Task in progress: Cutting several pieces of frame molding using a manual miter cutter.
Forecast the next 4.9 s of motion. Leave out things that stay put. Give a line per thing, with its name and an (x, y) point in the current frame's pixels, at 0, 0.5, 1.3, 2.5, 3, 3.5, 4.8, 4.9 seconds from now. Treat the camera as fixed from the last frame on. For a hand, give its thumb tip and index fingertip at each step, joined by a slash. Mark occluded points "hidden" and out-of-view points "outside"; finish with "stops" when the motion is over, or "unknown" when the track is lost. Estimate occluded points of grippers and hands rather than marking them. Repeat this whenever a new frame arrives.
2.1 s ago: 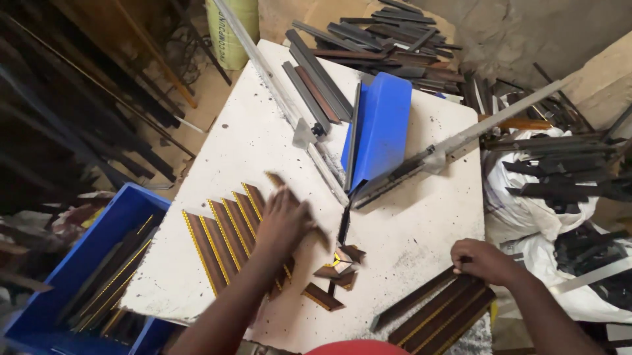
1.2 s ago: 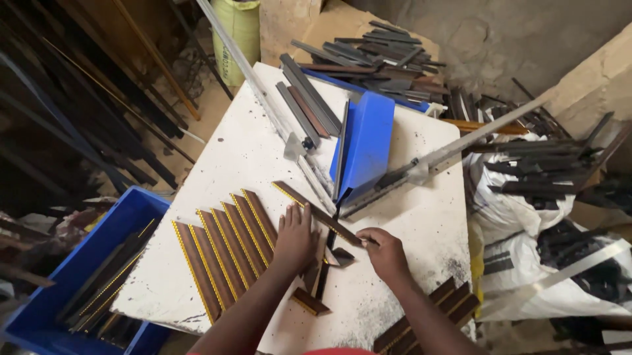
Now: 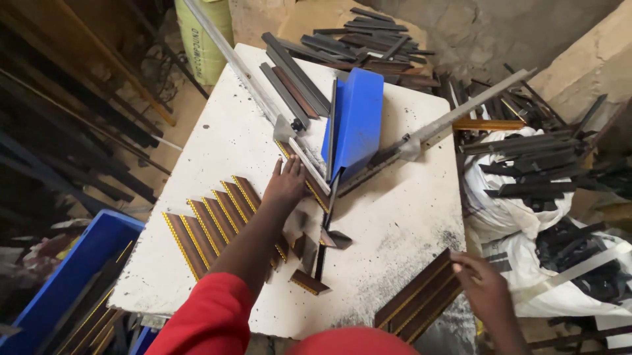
brown molding piece with gold trim: (306, 179) (305, 180) (263, 217) (238, 237) stops
brown molding piece with gold trim: (413, 288) (413, 288) (370, 228) (308, 169) (290, 182) (247, 226) stops
brown molding piece with gold trim: (425, 298) (425, 298) (425, 298) (425, 298) (421, 285) (308, 217) (306, 182) (306, 184)
left hand: (311, 194)/(300, 162) (300, 187)/(301, 162) (296, 244)/(281, 211) (313, 185)/(302, 152) (313, 195)/(296, 166) (312, 232)/(297, 208) (306, 196)/(295, 159) (305, 199)/(294, 162)
right hand: (461, 263)/(459, 253) (450, 277)/(440, 262) (406, 244)/(407, 234) (463, 260)/(460, 247) (456, 268)/(443, 253) (357, 249)/(357, 233) (476, 290)/(454, 266) (476, 286)/(453, 266)

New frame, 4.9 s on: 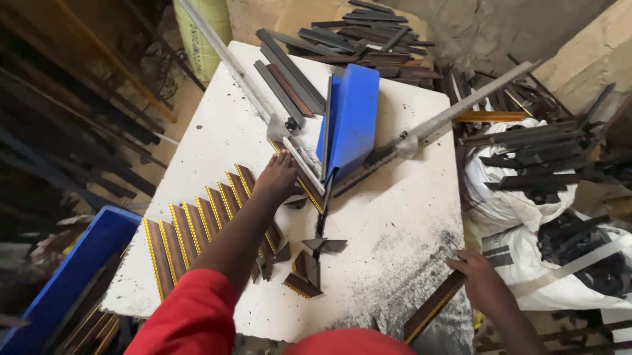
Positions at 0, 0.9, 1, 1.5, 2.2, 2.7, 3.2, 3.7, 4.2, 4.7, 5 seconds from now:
brown molding piece with gold trim: (301, 179) (258, 205) stops
brown molding piece with gold trim: (436, 305) (309, 216) (298, 212) (299, 196) (297, 181) (269, 201) stops
pile of small molding offcuts: (304, 266) (304, 266) (304, 266) (304, 266) (304, 266) (304, 266) (276, 301) (301, 301) (356, 257) (433, 232) (442, 231)
left hand: (303, 195)/(291, 158) (297, 228)/(286, 207) (305, 223)/(292, 201) (289, 201)/(291, 176) (301, 197)/(291, 161) (285, 217)/(274, 182) (198, 275)/(183, 253) (204, 308)/(194, 285) (218, 304)/(211, 278) (259, 297)/(251, 275) (299, 299)/(291, 276)
right hand: (473, 280)/(450, 260) (353, 245)/(354, 228) (347, 246)/(347, 230) (435, 296)/(433, 283) (458, 288)/(458, 275) (404, 290)/(400, 277) (271, 317)/(255, 292) (280, 324)/(279, 303) (322, 270)/(325, 249) (394, 246)/(391, 230) outside/(372, 344)

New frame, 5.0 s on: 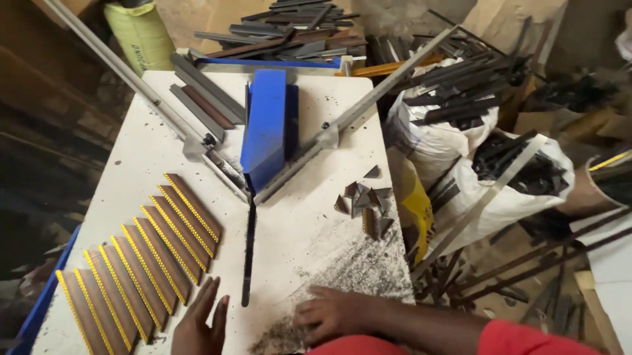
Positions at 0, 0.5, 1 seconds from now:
pile of small molding offcuts: (366, 204) (373, 174) hidden
left hand: (227, 299)/(218, 279) (232, 302)/(223, 285) (234, 338)/(216, 319)
right hand: (326, 337)/(308, 328) (349, 204)/(342, 188) (386, 163)/(386, 155)

